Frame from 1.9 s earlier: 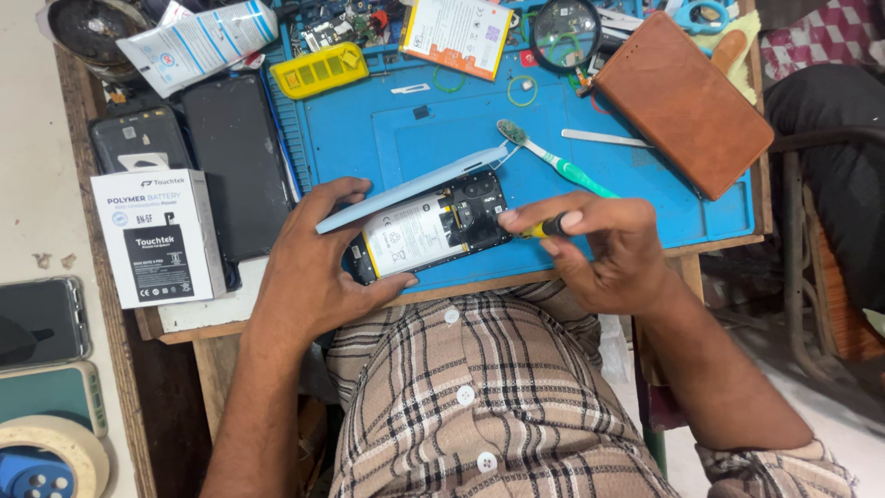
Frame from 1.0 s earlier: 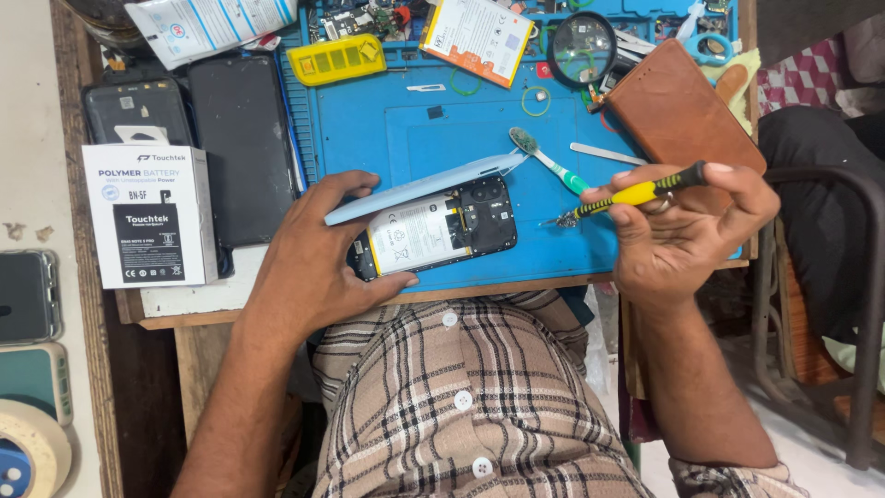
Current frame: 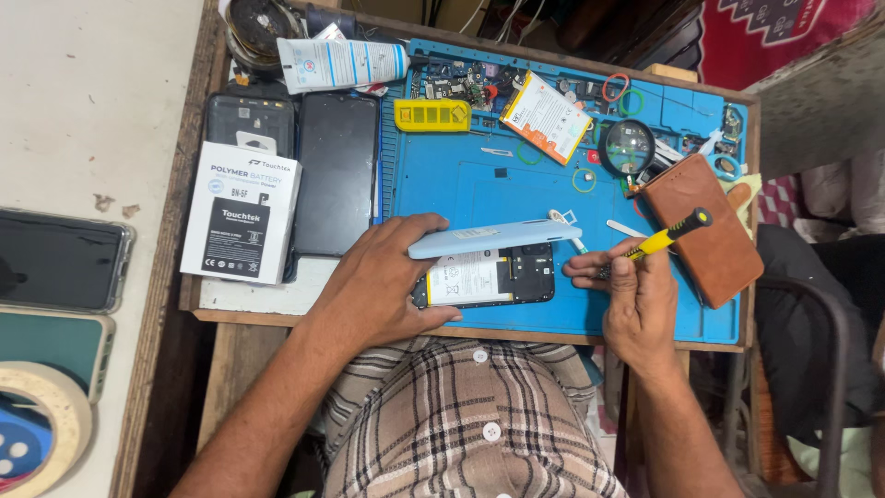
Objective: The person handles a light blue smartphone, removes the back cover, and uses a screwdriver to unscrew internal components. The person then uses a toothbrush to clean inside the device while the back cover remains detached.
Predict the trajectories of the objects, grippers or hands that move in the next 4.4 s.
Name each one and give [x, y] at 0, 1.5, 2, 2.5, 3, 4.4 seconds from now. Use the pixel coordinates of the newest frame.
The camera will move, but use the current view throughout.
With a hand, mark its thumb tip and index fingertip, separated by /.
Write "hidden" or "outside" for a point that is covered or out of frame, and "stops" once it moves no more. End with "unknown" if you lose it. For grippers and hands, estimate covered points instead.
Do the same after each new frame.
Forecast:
yellow and black screwdriver: [654, 243] [729, 174] [550, 243] [533, 238] [538, 243] [523, 253]
left hand: [448, 318]/[446, 258] [460, 318]/[451, 253] [451, 293]/[454, 267] [454, 285]/[449, 270] [449, 280]/[444, 276] [459, 280]/[455, 270]
right hand: [620, 253]/[612, 251] [633, 185]/[753, 145] [515, 253]/[605, 212] [502, 250]/[586, 207] [502, 255]/[591, 216] [491, 265]/[574, 236]

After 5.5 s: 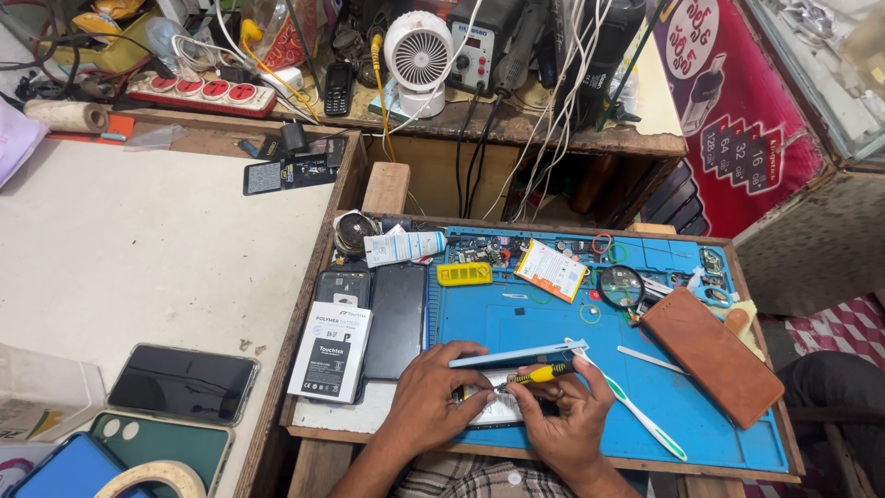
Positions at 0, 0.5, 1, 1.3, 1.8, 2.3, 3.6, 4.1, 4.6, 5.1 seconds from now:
yellow and black screwdriver: [538, 375] [540, 376] [535, 377] [571, 379] [637, 419] [646, 418] [652, 396] [654, 398] [562, 389] [556, 390]
opened smartphone with exposed battery: [501, 400] [501, 401] [497, 402] [510, 394] [518, 398] [519, 399] [520, 399] [521, 400] [509, 401] [507, 401]
left hand: [489, 399]/[485, 392] [493, 400]/[486, 395] [491, 401]/[485, 392] [491, 413]/[488, 382] [495, 420]/[493, 390] [498, 422]/[494, 391] [497, 424]/[493, 394] [498, 424]/[497, 398] [489, 426]/[486, 404] [490, 415]/[486, 409]
right hand: [515, 390]/[573, 357] [517, 390]/[575, 358] [512, 390]/[568, 357] [545, 394]/[616, 368] [615, 419]/[670, 410] [625, 418]/[685, 403] [633, 404]/[687, 370] [637, 403]/[698, 375] [545, 397]/[596, 367] [540, 400]/[589, 370]

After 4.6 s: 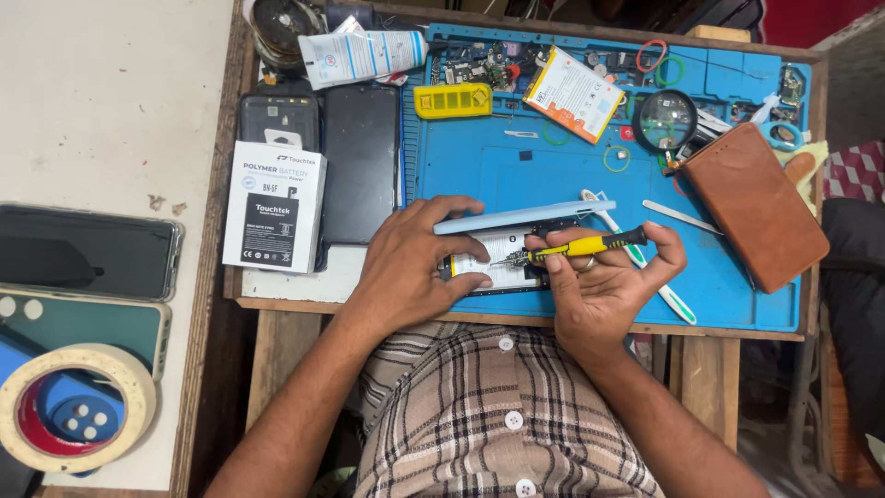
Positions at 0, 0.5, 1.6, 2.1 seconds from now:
yellow and black screwdriver: [578, 248] [570, 250] [554, 263] [633, 279]
right hand: [553, 254]/[630, 223] [547, 259]/[621, 228] [531, 266]/[601, 258] [605, 275]/[692, 278]

